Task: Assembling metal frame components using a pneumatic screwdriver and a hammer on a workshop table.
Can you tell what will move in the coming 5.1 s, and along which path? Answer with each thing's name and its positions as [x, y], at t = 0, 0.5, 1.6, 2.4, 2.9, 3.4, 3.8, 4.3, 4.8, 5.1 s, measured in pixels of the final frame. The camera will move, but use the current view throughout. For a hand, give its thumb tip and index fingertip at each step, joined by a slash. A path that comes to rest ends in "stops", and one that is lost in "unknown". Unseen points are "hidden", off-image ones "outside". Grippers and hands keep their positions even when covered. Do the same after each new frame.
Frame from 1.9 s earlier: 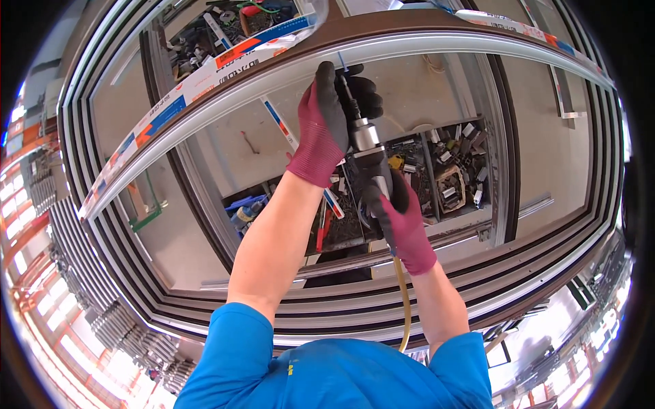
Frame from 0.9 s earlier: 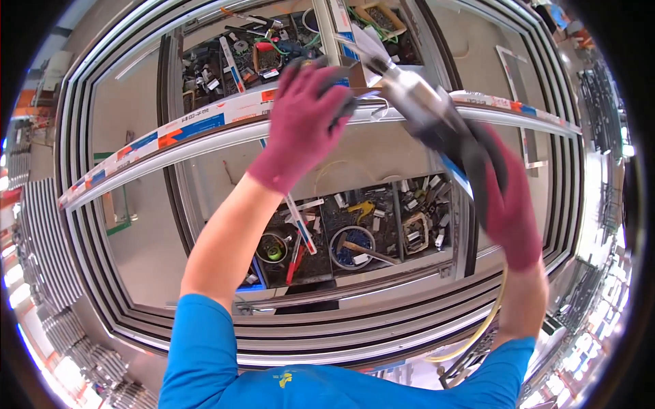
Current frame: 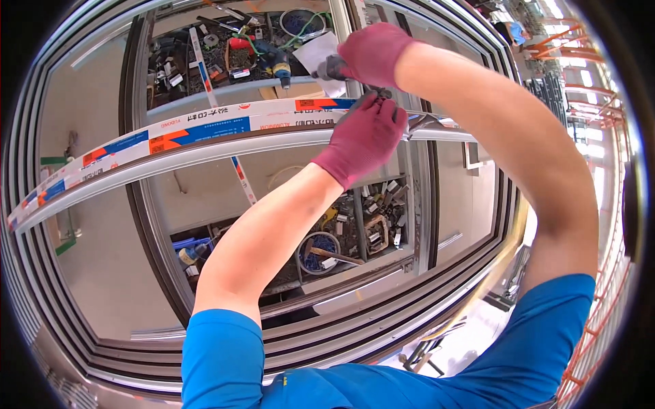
pneumatic screwdriver: [338, 67] [346, 54] [380, 237] [380, 237] [377, 236] [376, 216] [377, 216] [372, 209] [375, 215] [367, 215]
long blue screw: hidden hidden [353, 149] [351, 153] [353, 142] [354, 133] [358, 133] [356, 129] [359, 136] [359, 135]
left hand: [391, 130]/[392, 118] [382, 128]/[386, 117] [353, 163]/[358, 162] [351, 165]/[358, 164] [353, 163]/[354, 165] [357, 144]/[356, 146] [360, 145]/[359, 146] [357, 137]/[358, 143] [362, 149]/[371, 167] [364, 150]/[369, 169]
right hand: [346, 68]/[361, 57] [364, 54]/[376, 51] [377, 267]/[376, 240] [378, 268]/[378, 238] [372, 262]/[382, 235] [371, 243]/[377, 219] [371, 245]/[377, 219] [365, 238]/[372, 213] [385, 222]/[374, 219] [374, 229]/[367, 223]

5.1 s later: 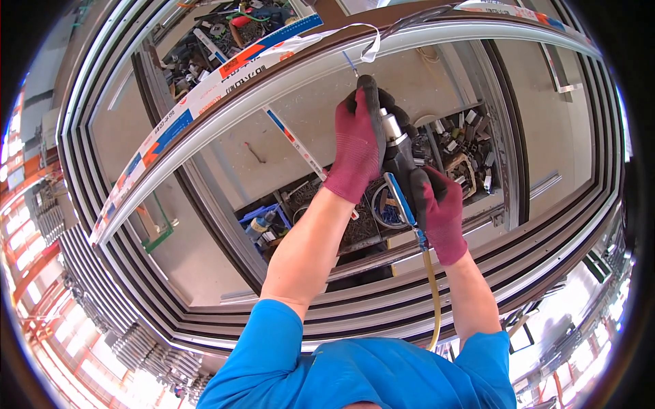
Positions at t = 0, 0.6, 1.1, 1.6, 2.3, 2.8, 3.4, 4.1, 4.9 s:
pneumatic screwdriver: [401, 162] [400, 155] [387, 157] [389, 145] [376, 137] [381, 185] [418, 34] [506, 108] [442, 334]
long metal strip with printed film: [186, 102] [186, 102] hidden hidden hidden hidden hidden [152, 91] [158, 84]
left hand: [362, 79]/[385, 101] [348, 42]/[311, 57] outside outside outside [323, 34]/[304, 38] [306, 29]/[308, 29] [320, 11]/[311, 13] [177, 61]/[186, 56]
right hand: [416, 179]/[418, 170] [397, 194]/[409, 158] [390, 174]/[392, 176] [390, 161]/[389, 165] [373, 162]/[378, 151] [381, 215]/[384, 190] [456, 59]/[448, 47] [563, 181]/[548, 131] [453, 327]/[455, 324]

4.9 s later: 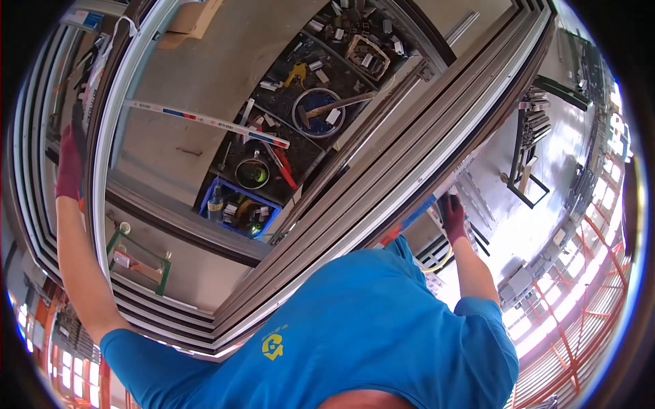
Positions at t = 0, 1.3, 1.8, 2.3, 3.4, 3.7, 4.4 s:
pneumatic screwdriver: [438, 213] [359, 109] stops
long metal strip with printed film: [77, 148] [258, 200] [315, 285] [346, 300] [271, 323] [261, 326] [267, 337]
left hand: [75, 123]/[81, 115] [279, 210]/[259, 187] [338, 246]/[322, 239] [335, 255]/[324, 244] [273, 284]/[266, 276] [264, 298]/[252, 295] [253, 308]/[246, 311]
right hand: [450, 202]/[451, 198] [458, 156]/[451, 148] [351, 242]/[345, 218] [357, 235]/[359, 223] [332, 249]/[308, 239] [332, 237]/[320, 239] [338, 248]/[324, 244]

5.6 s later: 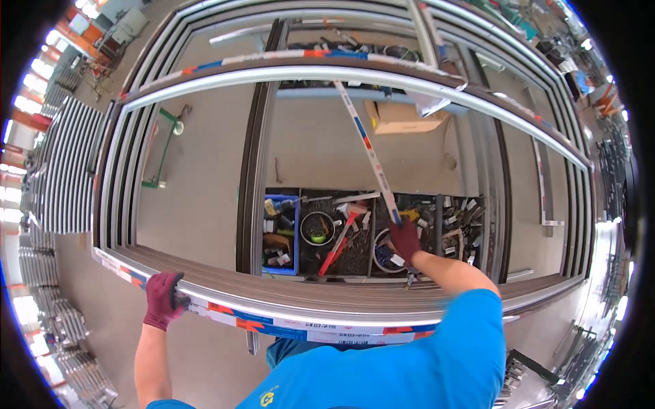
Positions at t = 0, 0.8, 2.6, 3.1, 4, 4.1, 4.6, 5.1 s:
long metal strip with printed film: [361, 131] [392, 217] [247, 82] [268, 78] [275, 63] [278, 64] [262, 60] [255, 66]
left hand: [189, 300]/[177, 279] [379, 220]/[389, 199] [222, 88]/[222, 65] [208, 90]/[210, 64] [202, 81]/[199, 65] [202, 82]/[200, 67] [201, 78]/[199, 60] [282, 322]/[302, 286]
right hand: [393, 222]/[400, 221] [537, 315]/[552, 309] [416, 96]/[412, 90] [403, 88]/[401, 85] [407, 69]/[405, 73] [407, 69]/[406, 74] [430, 187]/[434, 184] [431, 273]/[435, 263]

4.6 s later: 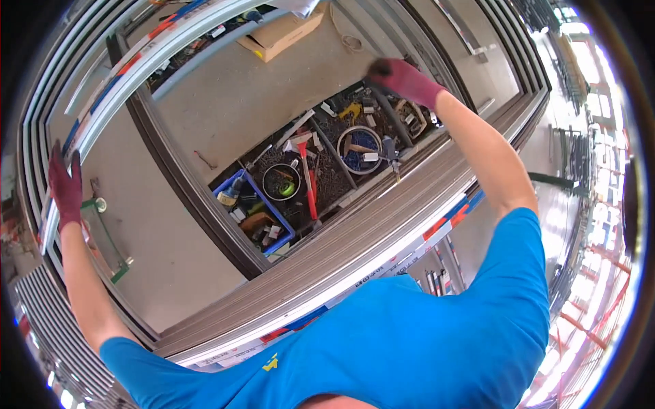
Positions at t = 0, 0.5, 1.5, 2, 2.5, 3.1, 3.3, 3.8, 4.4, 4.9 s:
wooden-handled hammer: [364, 149] [364, 149] [354, 152] [376, 125] [504, 164] [516, 201] [516, 192] [513, 150] [473, 156] [478, 172]
long metal strip with printed film: [115, 80] [105, 92] [105, 92] [105, 92] [105, 92] [105, 92] [105, 92] hidden hidden hidden
short aluminium profile block: [370, 156] [370, 156] [357, 158] [386, 136] [425, 181] [452, 171] [444, 183] [443, 191] [456, 195] [461, 198]
left hand: [75, 151]/[62, 137] [332, 305]/[322, 260] [366, 297]/[333, 279] [403, 162]/[363, 137] [430, 176]/[416, 163] [457, 169]/[443, 160] [450, 186]/[438, 177] [448, 194]/[432, 185] [461, 202]/[440, 190] [462, 202]/[441, 189]
right hand: [369, 77]/[369, 72] [414, 154]/[409, 142] [356, 164]/[355, 149] [378, 151]/[375, 119] [506, 150]/[491, 139] [515, 182]/[497, 191] [515, 173]/[500, 181] [522, 158]/[502, 143] [481, 156]/[475, 156] [481, 169]/[479, 168]

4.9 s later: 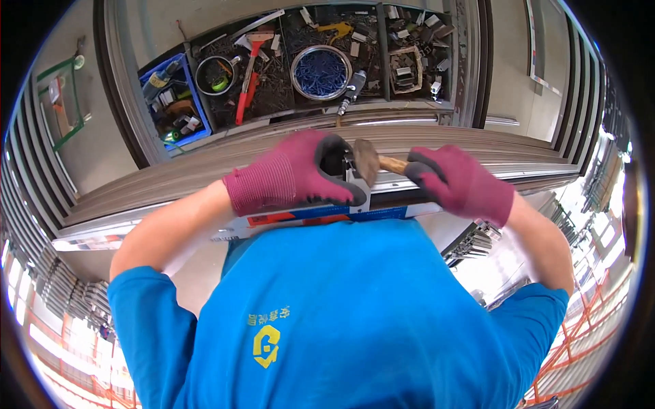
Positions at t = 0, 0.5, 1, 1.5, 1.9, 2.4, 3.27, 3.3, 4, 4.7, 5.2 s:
wooden-handled hammer: [414, 171] [411, 178] [396, 148] [414, 105] [407, 138] [365, 98] [332, 79] [332, 77] [343, 87] stops
blue electric drill with taped body: [160, 80] [160, 80] [160, 80] [160, 80] [160, 80] [160, 80] [152, 82] [152, 81] [194, 47] [561, 200] [421, 91]
short aluminium profile block: [358, 189] [358, 194] [358, 188] [358, 185] [360, 188] [352, 110] hidden hidden hidden hidden hidden
left hand: [353, 196]/[343, 161] [357, 202]/[339, 172] [353, 204]/[340, 175] [348, 203]/[335, 177] [348, 207]/[340, 176] [359, 106]/[353, 111] [173, 65]/[171, 60] [172, 66]/[170, 60] [172, 60]/[155, 49] [437, 221]/[404, 135] [266, 209]/[253, 209]
right hand: [417, 171]/[419, 167] [422, 173]/[422, 167] [393, 153]/[404, 147] [408, 132]/[406, 126] [410, 156]/[407, 145] [355, 129]/[361, 101] [339, 89]/[346, 74] [340, 88]/[346, 72] [374, 89]/[365, 57] [539, 106]/[470, 27] [456, 48]/[386, 16]

